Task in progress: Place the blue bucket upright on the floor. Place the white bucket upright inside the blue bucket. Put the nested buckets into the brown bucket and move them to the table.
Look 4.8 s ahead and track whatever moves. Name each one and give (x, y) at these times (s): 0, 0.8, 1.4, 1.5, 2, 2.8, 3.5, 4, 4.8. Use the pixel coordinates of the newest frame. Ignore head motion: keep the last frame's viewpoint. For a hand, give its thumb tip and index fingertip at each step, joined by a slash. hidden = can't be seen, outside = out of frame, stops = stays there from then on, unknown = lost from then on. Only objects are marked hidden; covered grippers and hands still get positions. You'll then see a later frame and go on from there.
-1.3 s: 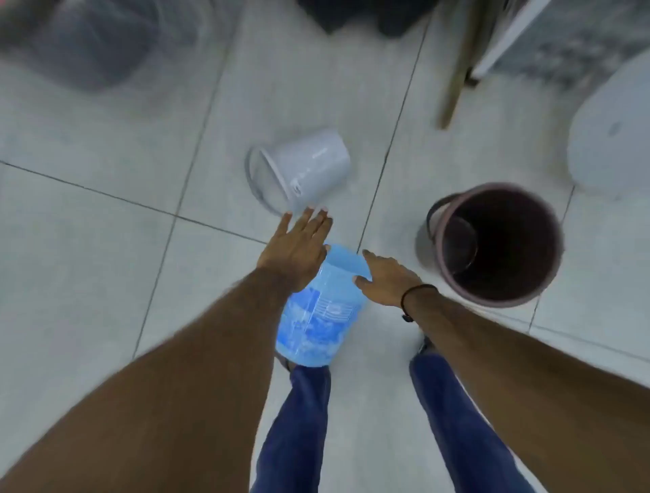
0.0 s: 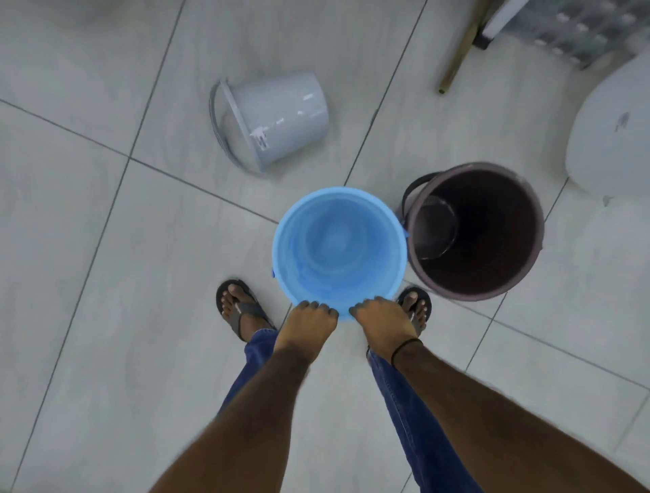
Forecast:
small white bucket: (274, 120) (274, 120) (266, 115) (257, 101) (271, 135) (274, 149) (344, 238) (336, 261) (330, 257)
left hand: (310, 324)/(324, 318) (235, 149)/(234, 155) (239, 129)/(241, 128) (235, 128)/(236, 121) (230, 184)/(239, 178) (223, 189)/(237, 180) (290, 362)/(303, 333) (296, 319)/(302, 311) (273, 262)/(264, 260)
right hand: (379, 319)/(365, 317) (239, 75)/(211, 83) (247, 72)/(251, 90) (253, 60)/(259, 78) (295, 150)/(288, 156) (309, 148)/(302, 156) (476, 308)/(449, 309) (386, 309)/(379, 311) (366, 282)/(373, 281)

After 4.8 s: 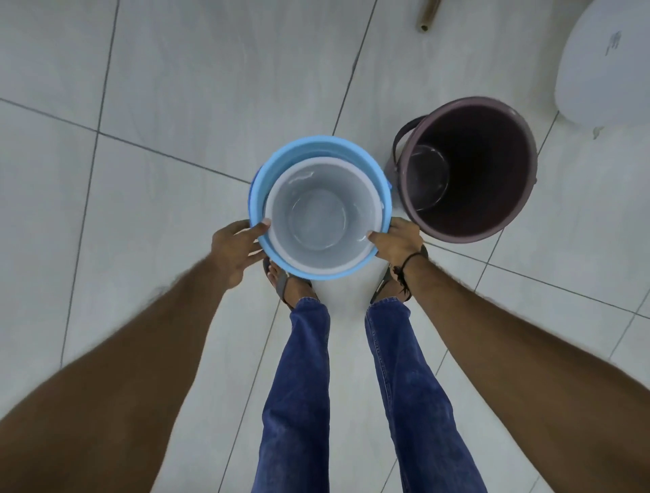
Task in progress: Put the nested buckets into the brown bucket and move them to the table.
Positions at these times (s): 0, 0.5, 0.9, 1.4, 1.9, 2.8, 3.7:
blue plastic bucket: (320, 207) (382, 127) (557, 161) (456, 193) (450, 185) hidden hidden
small white bucket: (323, 215) (433, 125) outside (485, 198) (481, 190) hidden hidden
dark brown bucket: (465, 170) (465, 170) (456, 173) (444, 177) (431, 183) hidden hidden
left hand: (266, 220)/(257, 221) (304, 143)/(264, 122) (562, 160)/(515, 136) (440, 197)/(397, 188) (438, 188)/(392, 176) unknown
right hand: (363, 233)/(370, 231) (518, 175)/(518, 155) outside (525, 216)/(528, 219) (512, 211)/(521, 206) unknown

